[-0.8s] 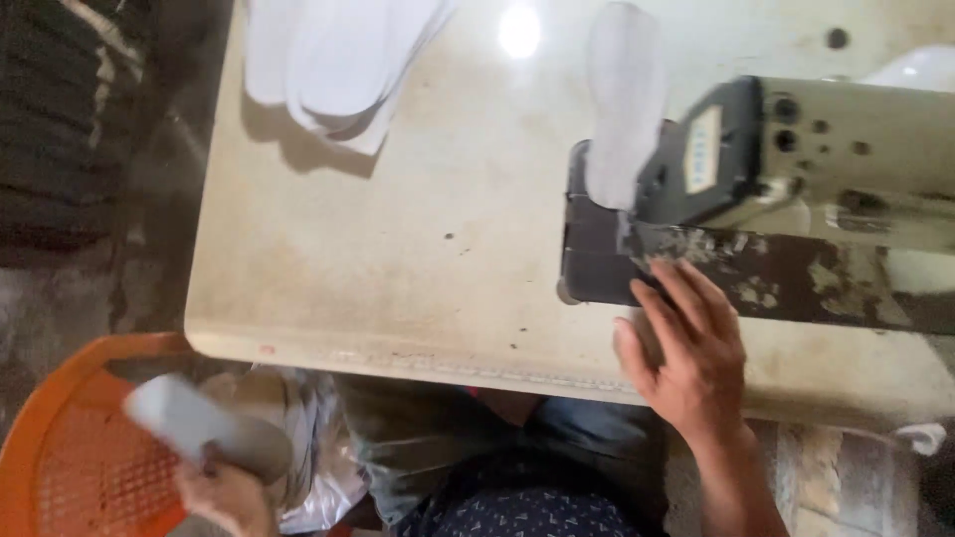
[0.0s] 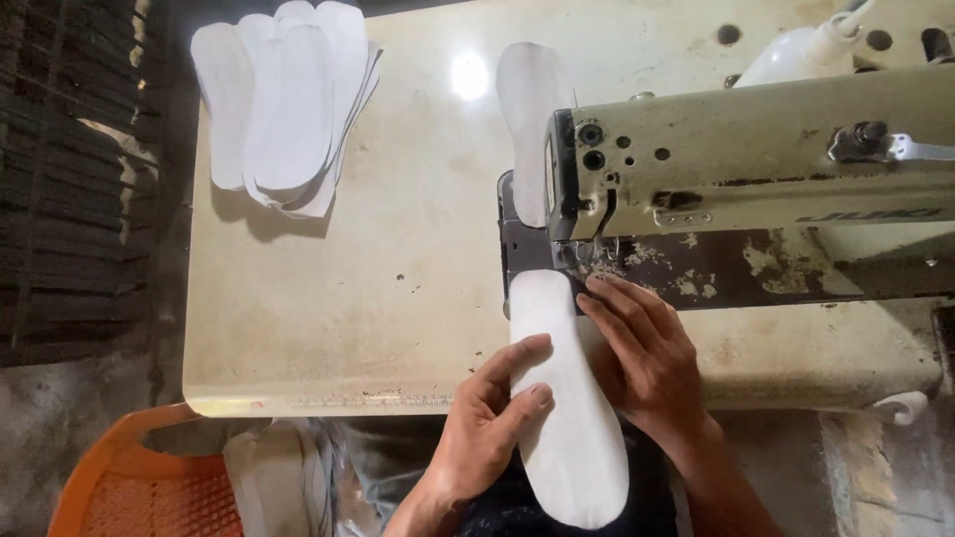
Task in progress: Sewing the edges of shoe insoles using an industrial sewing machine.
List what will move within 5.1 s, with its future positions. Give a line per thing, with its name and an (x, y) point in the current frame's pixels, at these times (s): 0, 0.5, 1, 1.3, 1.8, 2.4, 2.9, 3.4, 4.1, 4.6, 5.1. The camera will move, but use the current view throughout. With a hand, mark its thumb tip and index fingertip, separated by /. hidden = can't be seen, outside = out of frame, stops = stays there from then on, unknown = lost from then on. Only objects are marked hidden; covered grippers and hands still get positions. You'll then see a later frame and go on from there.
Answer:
white shoe insole: (533, 131) (533, 131) (527, 121) (505, 48) (321, 90) stops
white shoe insole: (566, 398) (558, 351) (551, 325) (543, 311) (563, 295) (546, 260) (538, 238) (525, 216) (539, 149) stops
off-white shoe insole: hidden hidden hidden hidden hidden hidden (272, 485) (270, 496) (277, 378) (550, 387) (564, 350)
left hand: (544, 388)/(545, 341) (540, 342)/(539, 297) (517, 157)/(492, 123) (474, 105)/(477, 102) (119, 254)/(125, 267) (281, 389)/(264, 395) (296, 490)/(296, 480) (288, 485)/(247, 489) (276, 426)/(233, 408) (525, 394)/(510, 333) (545, 350)/(537, 304)
right hand: (592, 339)/(585, 299) (571, 354)/(565, 315) (580, 353)/(566, 310) (582, 358)/(540, 335) (578, 363)/(560, 322) (582, 346)/(556, 317) (593, 322)/(572, 309) (568, 327)/(566, 300) (569, 334)/(572, 295) (606, 326)/(585, 292) (598, 340)/(577, 304)

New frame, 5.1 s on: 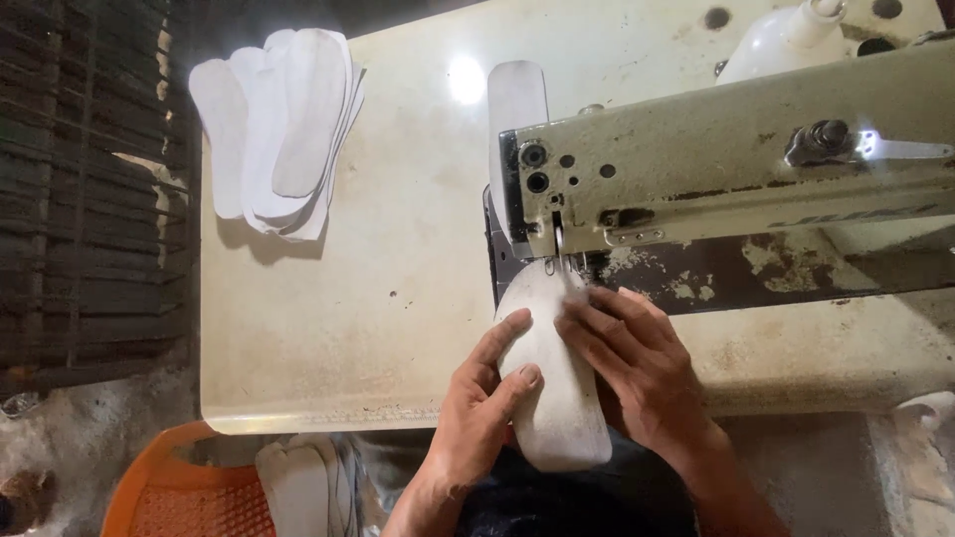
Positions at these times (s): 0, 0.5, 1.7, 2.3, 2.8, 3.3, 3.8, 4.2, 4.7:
white shoe insole: (512, 151) (512, 151) (299, 117) (273, 113) stops
off-white shoe insole: (552, 365) (557, 341) (534, 327) (529, 290) (596, 273) (588, 247) (521, 170) stops
white shoe insole: hidden hidden hidden hidden (291, 499) (305, 491) (196, 490) (508, 425) (550, 372)
left hand: (531, 367)/(527, 317) (522, 335)/(518, 292) (281, 129)/(210, 91) (257, 212)/(215, 176) (308, 488)/(283, 493) (311, 502)/(289, 499) (188, 507)/(172, 506) (474, 414)/(478, 390) (520, 364)/(523, 339)
right hand: (587, 353)/(563, 318) (587, 348)/(564, 315) (570, 368)/(537, 350) (570, 375)/(550, 344) (644, 329)/(638, 330) (632, 315)/(632, 289) (566, 337)/(563, 314) (557, 370)/(550, 325) (561, 368)/(559, 325)

